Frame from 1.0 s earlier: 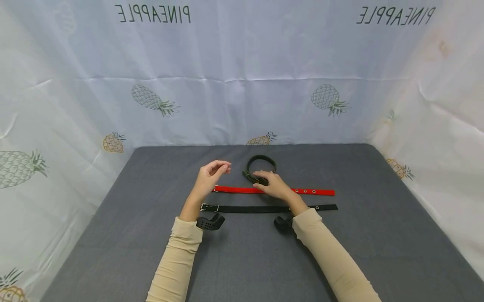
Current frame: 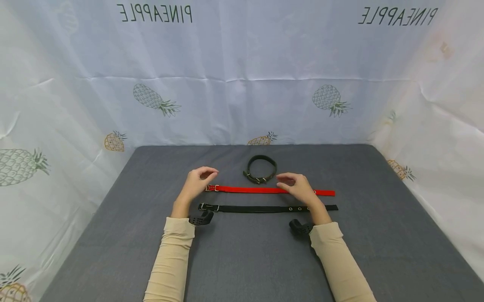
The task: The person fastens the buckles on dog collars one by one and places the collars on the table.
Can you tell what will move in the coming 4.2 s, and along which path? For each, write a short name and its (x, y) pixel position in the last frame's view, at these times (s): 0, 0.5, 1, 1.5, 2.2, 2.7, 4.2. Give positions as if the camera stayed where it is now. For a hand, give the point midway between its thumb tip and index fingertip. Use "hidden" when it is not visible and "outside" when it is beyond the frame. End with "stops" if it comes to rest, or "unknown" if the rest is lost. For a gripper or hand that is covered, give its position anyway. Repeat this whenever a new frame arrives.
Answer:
red dog collar: (269, 190) (269, 190) (269, 190) (270, 191) (272, 171) (277, 172) (266, 201)
left hand: (216, 175) (215, 187) (213, 190) (213, 192) (204, 174) (197, 161) (243, 168)
right hand: (278, 183) (297, 187) (318, 193) (321, 195) (332, 175) (342, 169) (272, 168)

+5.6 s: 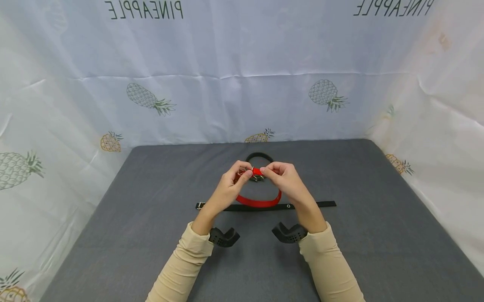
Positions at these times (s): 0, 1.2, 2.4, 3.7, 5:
red dog collar: (259, 204) (252, 201) (255, 193) (259, 189) (254, 189)
left hand: (252, 173) (247, 169) (249, 172) (225, 153) (251, 173)
right hand: (262, 174) (257, 164) (250, 173) (260, 170) (252, 173)

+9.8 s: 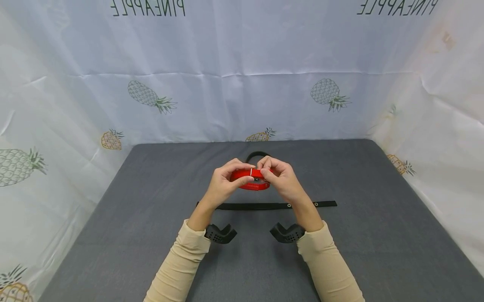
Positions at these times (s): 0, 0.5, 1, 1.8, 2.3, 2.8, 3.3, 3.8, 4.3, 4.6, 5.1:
red dog collar: (253, 185) (252, 186) (250, 187) (251, 183) (253, 177) (255, 172) (272, 158) (288, 158) (294, 159) (297, 161) (300, 165)
left hand: (252, 175) (250, 173) (249, 172) (248, 171) (247, 175) (243, 170) (232, 168) (229, 168) (227, 166) stops
right hand: (262, 174) (261, 171) (260, 173) (256, 175) (258, 180) (262, 176) (278, 165) (291, 164) (296, 165) (296, 169) (297, 176)

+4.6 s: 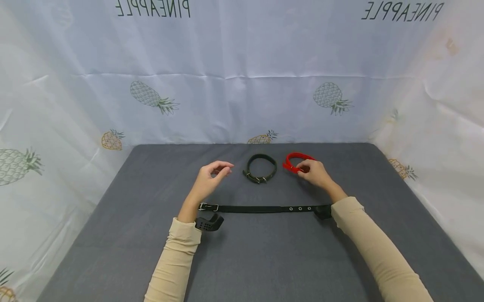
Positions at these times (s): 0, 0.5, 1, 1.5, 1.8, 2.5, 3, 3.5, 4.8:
red dog collar: (299, 164) (301, 168) (317, 171) stops
black dog collar: (268, 210) (268, 210) (268, 210) (268, 210) (268, 210) (269, 210) (270, 204) (268, 188) (267, 181)
left hand: (231, 169) (229, 169) (227, 171) (218, 188) (213, 198) (206, 211) (204, 207) (202, 192) (212, 161)
right hand: (299, 172) (300, 179) (300, 179) (321, 189) (329, 201) (330, 210) (332, 205) (334, 191) (323, 159)

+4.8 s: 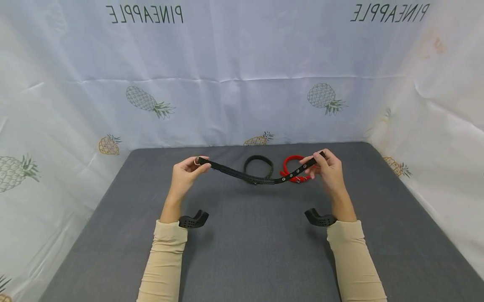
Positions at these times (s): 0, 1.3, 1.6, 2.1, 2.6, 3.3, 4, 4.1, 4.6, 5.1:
black dog collar: (262, 180) (257, 199) (256, 203) (257, 204) (259, 201) (261, 202) (261, 207) stops
left hand: (208, 163) (225, 165) (222, 160) (226, 156) (241, 168) (251, 179) (257, 185) (257, 183) (253, 176) (256, 178)
right hand: (316, 158) (276, 165) (273, 166) (268, 168) (264, 171) (258, 179) (253, 181) (254, 180) (259, 175) (257, 180)

